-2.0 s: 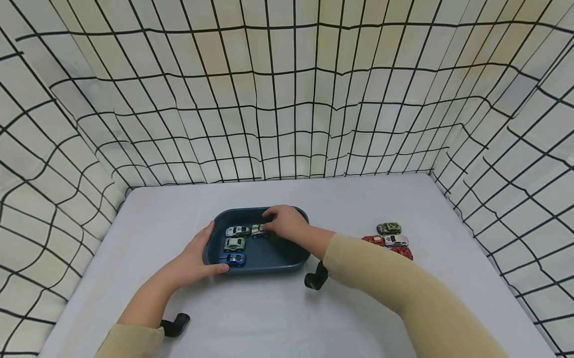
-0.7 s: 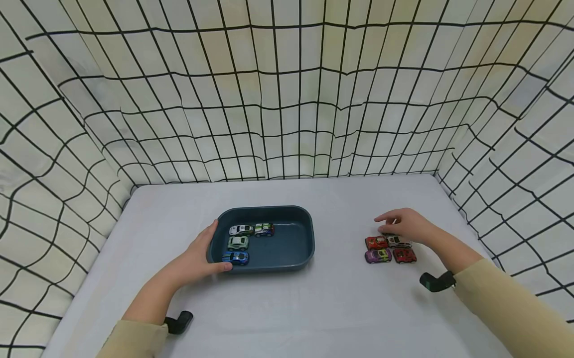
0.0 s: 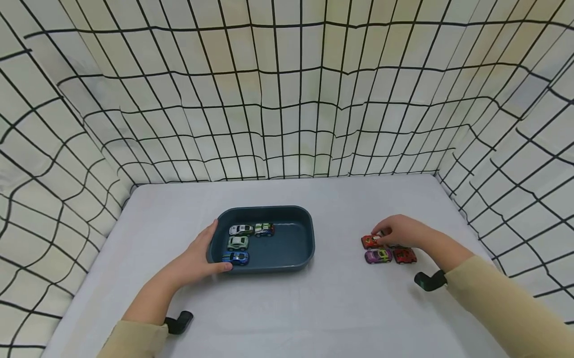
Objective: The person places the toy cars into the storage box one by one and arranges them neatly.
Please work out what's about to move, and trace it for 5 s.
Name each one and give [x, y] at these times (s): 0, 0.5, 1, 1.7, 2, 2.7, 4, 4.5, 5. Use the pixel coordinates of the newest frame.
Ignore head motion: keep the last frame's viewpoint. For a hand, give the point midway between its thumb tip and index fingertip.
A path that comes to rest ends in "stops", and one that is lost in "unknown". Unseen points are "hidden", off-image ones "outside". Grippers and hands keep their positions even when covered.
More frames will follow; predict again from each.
orange-red toy car: [371, 241] [367, 238] [367, 235] [353, 224] [345, 219] [298, 214] [266, 243] [261, 241] [261, 241]
right hand: [362, 239] [355, 239] [353, 236] [342, 226] [333, 223] [287, 218] [257, 243] [257, 240] [256, 235]

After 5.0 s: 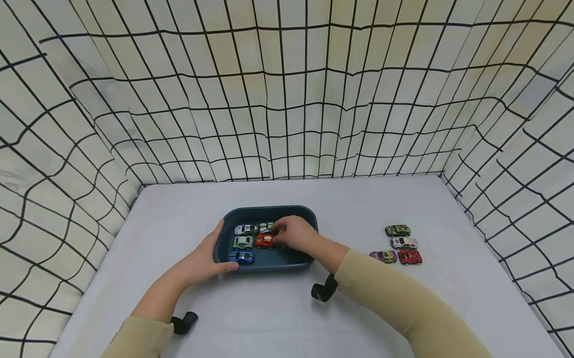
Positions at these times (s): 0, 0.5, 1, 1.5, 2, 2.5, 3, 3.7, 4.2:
purple and yellow toy car: [383, 257] [383, 257] [383, 257] [383, 257] [383, 257] [381, 258] [381, 260] [373, 253] [334, 239]
right hand: [261, 235] [267, 222] [298, 222] [351, 246] [372, 252] [373, 257] [372, 259] [363, 251] [327, 238]

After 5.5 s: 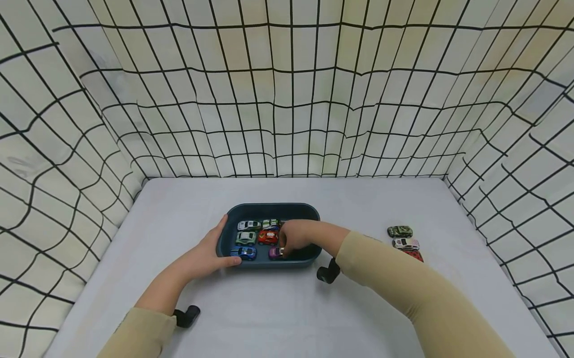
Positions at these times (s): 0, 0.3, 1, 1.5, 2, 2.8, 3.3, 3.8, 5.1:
purple and yellow toy car: [281, 253] [277, 253] [271, 252] stops
green camouflage toy car: [400, 231] [400, 231] [400, 231] [400, 231] [400, 231] [400, 231] [400, 231] [400, 231] [400, 218]
right hand: [273, 252] [271, 251] [268, 250] [266, 248] [269, 238] [328, 217] [382, 223] [391, 230] [390, 221]

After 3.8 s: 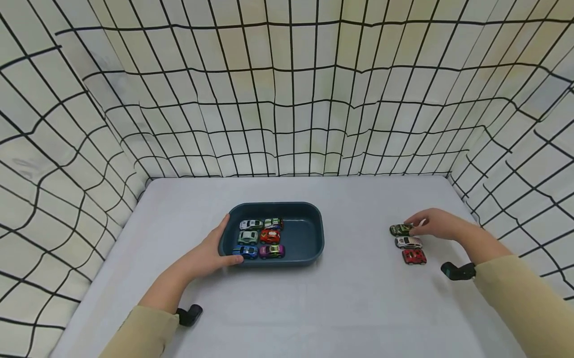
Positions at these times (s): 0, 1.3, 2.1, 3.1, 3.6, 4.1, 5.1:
green camouflage toy car: [402, 230] [402, 217] [352, 210] [296, 225] [294, 228] stops
right hand: [394, 229] [392, 219] [344, 212] [289, 226] [290, 228] [291, 230] [285, 229]

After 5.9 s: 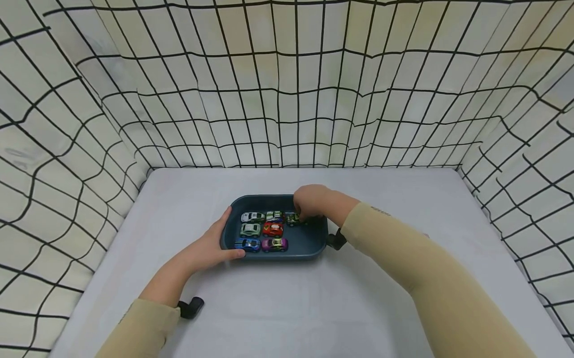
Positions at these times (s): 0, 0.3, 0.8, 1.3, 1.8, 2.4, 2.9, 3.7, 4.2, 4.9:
white and pink toy car: [415, 237] [415, 237] [415, 237] [415, 237] [415, 237] [415, 237] [415, 237] [413, 237] [412, 238] [401, 229]
right hand: [290, 219] [290, 216] [287, 213] [297, 211] [349, 217] [400, 233] [402, 237] [402, 238] [400, 238] [390, 229]

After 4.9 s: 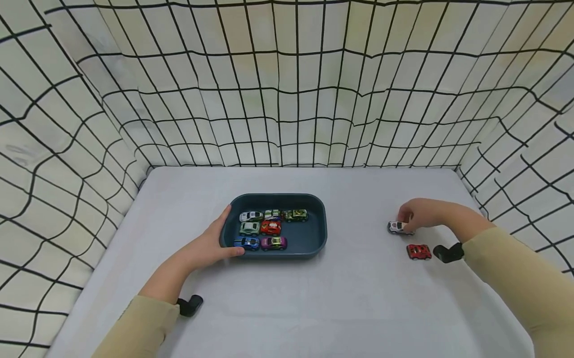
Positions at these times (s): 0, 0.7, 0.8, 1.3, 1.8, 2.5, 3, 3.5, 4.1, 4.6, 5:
white and pink toy car: [400, 228] [391, 222] [386, 221] [341, 213] [300, 218] [296, 228] stops
right hand: [389, 229] [378, 223] [374, 221] [331, 214] [290, 219] [287, 227] [286, 228] [282, 226] [284, 220] [318, 219] [371, 235]

